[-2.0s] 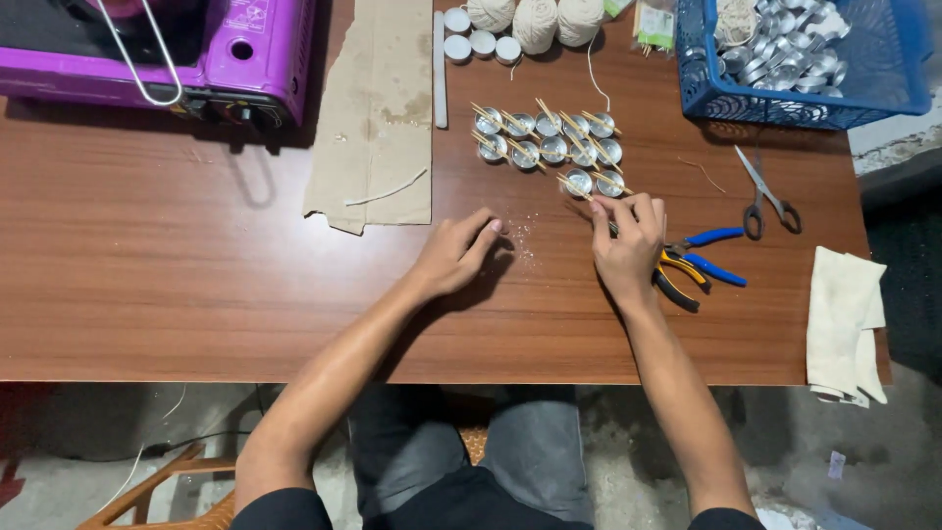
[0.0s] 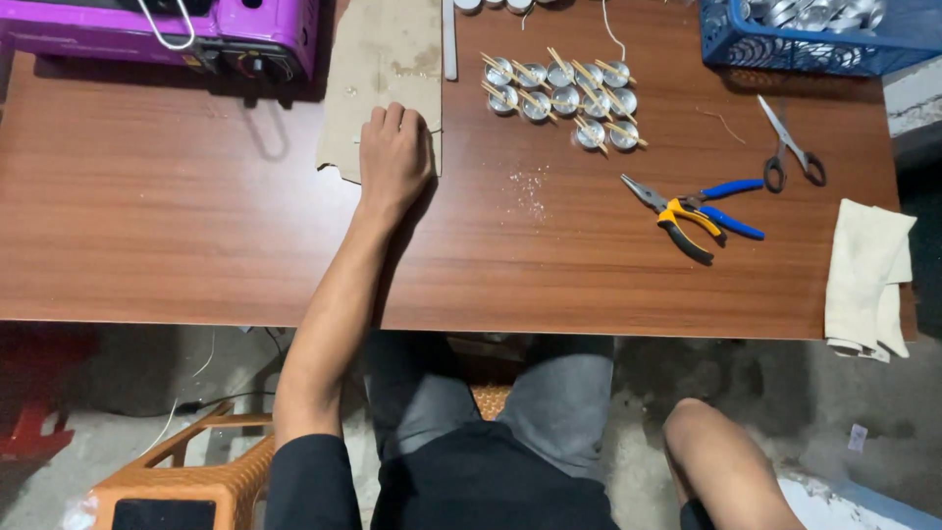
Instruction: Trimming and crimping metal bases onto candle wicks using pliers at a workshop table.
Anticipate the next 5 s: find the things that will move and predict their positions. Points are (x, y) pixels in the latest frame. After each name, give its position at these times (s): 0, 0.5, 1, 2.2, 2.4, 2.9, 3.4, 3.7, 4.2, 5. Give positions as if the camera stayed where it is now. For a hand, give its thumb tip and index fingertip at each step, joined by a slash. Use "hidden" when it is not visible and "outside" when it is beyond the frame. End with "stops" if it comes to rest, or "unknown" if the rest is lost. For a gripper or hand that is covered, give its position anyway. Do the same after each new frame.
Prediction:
yellow and black needle-nose pliers: (674, 213) (674, 213) (674, 213) (668, 213) (662, 210) (545, 146) (522, 148) (594, 143) (696, 179) (690, 173)
long white waxed wick: (430, 132) (440, 128) (437, 130) (443, 142) (459, 150) (457, 128) (462, 136) (465, 129) (471, 131) (473, 136)
left hand: (415, 128)/(412, 133) (422, 139)/(435, 141) (437, 131)/(431, 137) (451, 143)/(444, 142) (468, 155)/(463, 153) (465, 124)/(478, 130) (470, 132)/(486, 137) (464, 133)/(476, 137) (468, 136)/(478, 143) (477, 140)/(480, 153)

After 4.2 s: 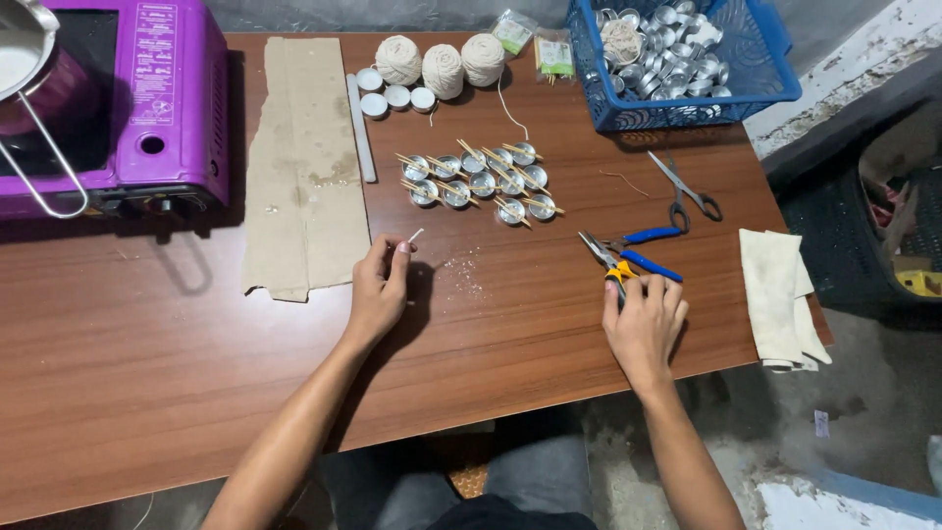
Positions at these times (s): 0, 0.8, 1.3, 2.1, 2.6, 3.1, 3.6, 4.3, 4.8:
black-handled scissors: (680, 187) (689, 192) (621, 252) (475, 318) (480, 319) (484, 318) (482, 317) (484, 311) (581, 275)
long white waxed wick: (403, 246) (406, 252) (408, 260) (427, 273) (434, 276) (449, 283) hidden hidden hidden
left hand: (402, 246)/(413, 251) (411, 251)/(416, 261) (410, 258)/(421, 260) (438, 269)/(446, 273) (446, 276)/(452, 277) (460, 296)/(460, 280) (458, 304)/(460, 280) (448, 281)/(448, 279) (360, 249)/(358, 238)
right hand: (611, 285)/(629, 298) (689, 211)/(708, 211) (605, 300)/(600, 281) (474, 347)/(484, 343) (477, 348)/(491, 356) (486, 339)/(497, 360) (483, 336)/(492, 360) (506, 310)/(495, 356) (587, 299)/(569, 302)

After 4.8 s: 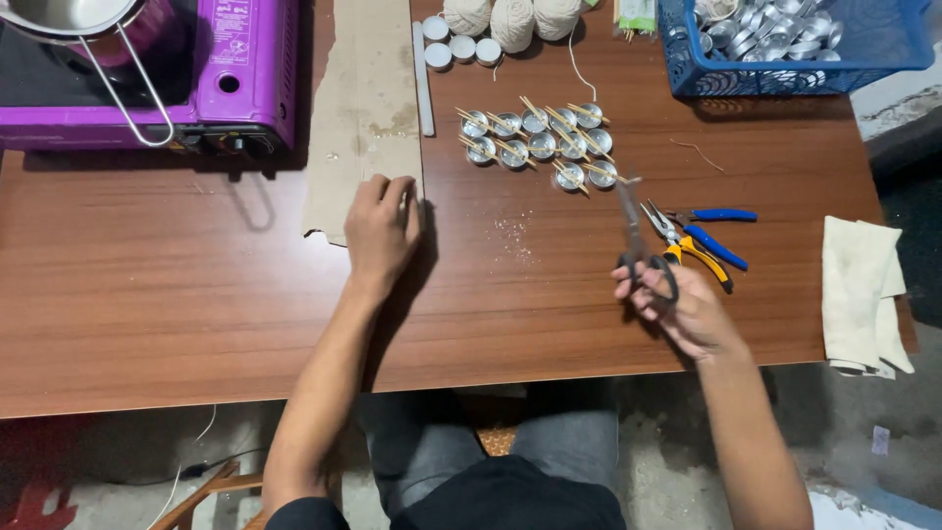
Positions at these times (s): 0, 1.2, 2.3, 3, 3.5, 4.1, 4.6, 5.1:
black-handled scissors: (637, 244) (536, 272) (771, 133) (739, 124) stops
short white wick piece: hidden hidden hidden (487, 226) (500, 239) (535, 228) stops
left hand: (412, 198)/(412, 188) (494, 245)/(495, 242) (480, 236)/(485, 227) (480, 228)/(482, 227) (492, 240)/(490, 239) (484, 232)/(486, 226) (485, 230)/(481, 230) (484, 232)/(480, 232)
right hand: (640, 271)/(620, 273) (556, 307)/(573, 283) (786, 154)/(806, 128) (770, 104)/(766, 100) (504, 243)/(501, 238) (562, 194)/(557, 186) (630, 53)/(636, 47) (631, 38)/(636, 38)

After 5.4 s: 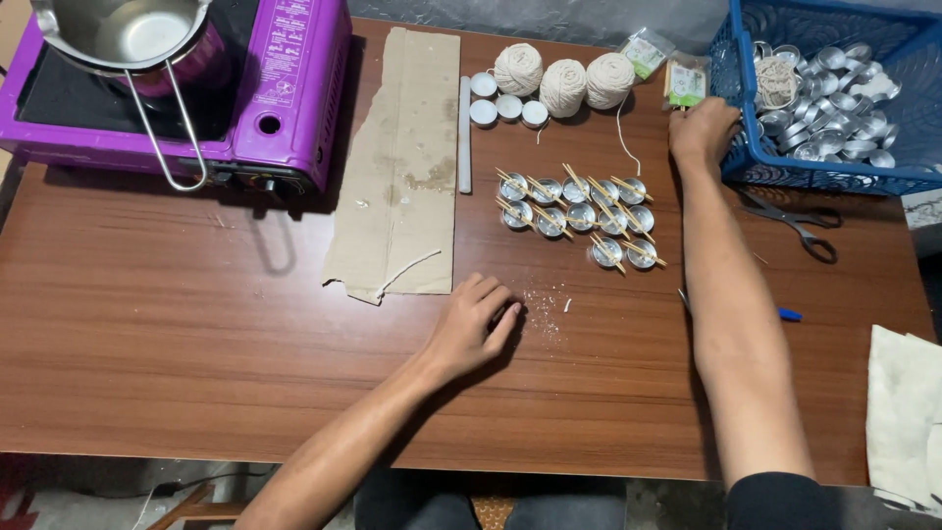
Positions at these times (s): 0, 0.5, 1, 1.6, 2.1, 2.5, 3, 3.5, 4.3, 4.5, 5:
pair of wooden toothpicks: (681, 109) (684, 128) (570, 287) (549, 314) (546, 311) (549, 306) (549, 309) (551, 305) stops
left hand: (516, 308)/(512, 308) (515, 304)/(513, 303) (514, 302)/(526, 278) (528, 318)/(533, 307) (527, 314)/(534, 302) (533, 322)/(536, 311) (527, 315)/(532, 308) (530, 315)/(534, 307) (521, 304)/(526, 301) (524, 306)/(528, 303) (527, 311)/(531, 307)
right hand: (683, 115)/(681, 119) (684, 153)/(682, 157) (593, 293)/(594, 292) (568, 317)/(572, 318) (565, 315)/(565, 313) (567, 304)/(566, 302) (568, 307)/(562, 303) (571, 303)/(566, 297) (581, 305)/(576, 293) (580, 310)/(577, 306) (584, 291)/(578, 283)

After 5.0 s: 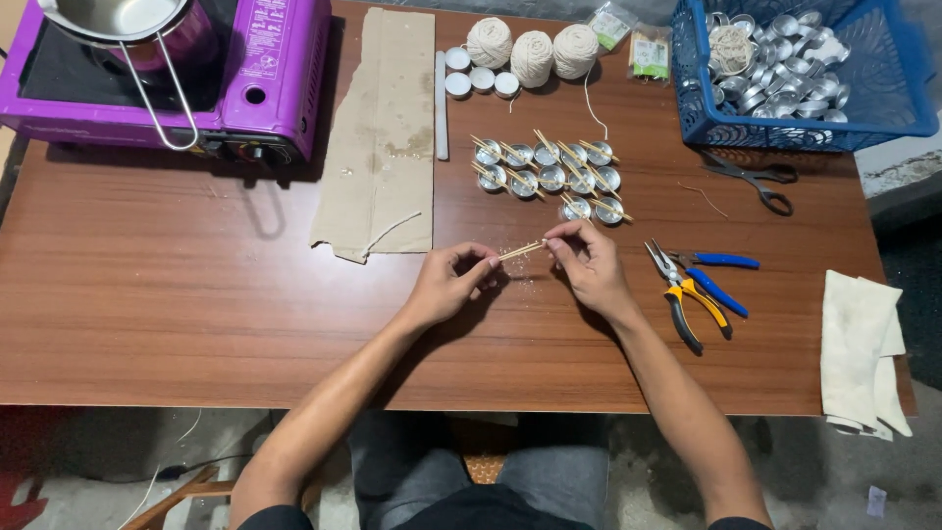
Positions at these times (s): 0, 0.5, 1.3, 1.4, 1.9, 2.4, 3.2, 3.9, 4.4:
short white wick piece: (545, 241) (537, 248) (520, 260) (518, 260) (517, 265) (517, 263) (517, 271) stops
pair of wooden toothpicks: (521, 250) (521, 254) (521, 258) (520, 259) (516, 264) (517, 261) (517, 270) stops
left hand: (498, 261)/(503, 258) (499, 263)/(502, 261) (496, 267)/(499, 268) (496, 266)/(498, 267) (495, 267)/(495, 270) (506, 273)/(512, 253) (512, 279)/(520, 275) (507, 284)/(514, 283) (504, 281)/(512, 277)
right hand: (551, 241)/(545, 234) (538, 251)/(536, 234) (524, 268)/(522, 234) (527, 267)/(523, 240) (527, 266)/(521, 261) (530, 263)/(523, 260) (524, 272)/(517, 266) stops

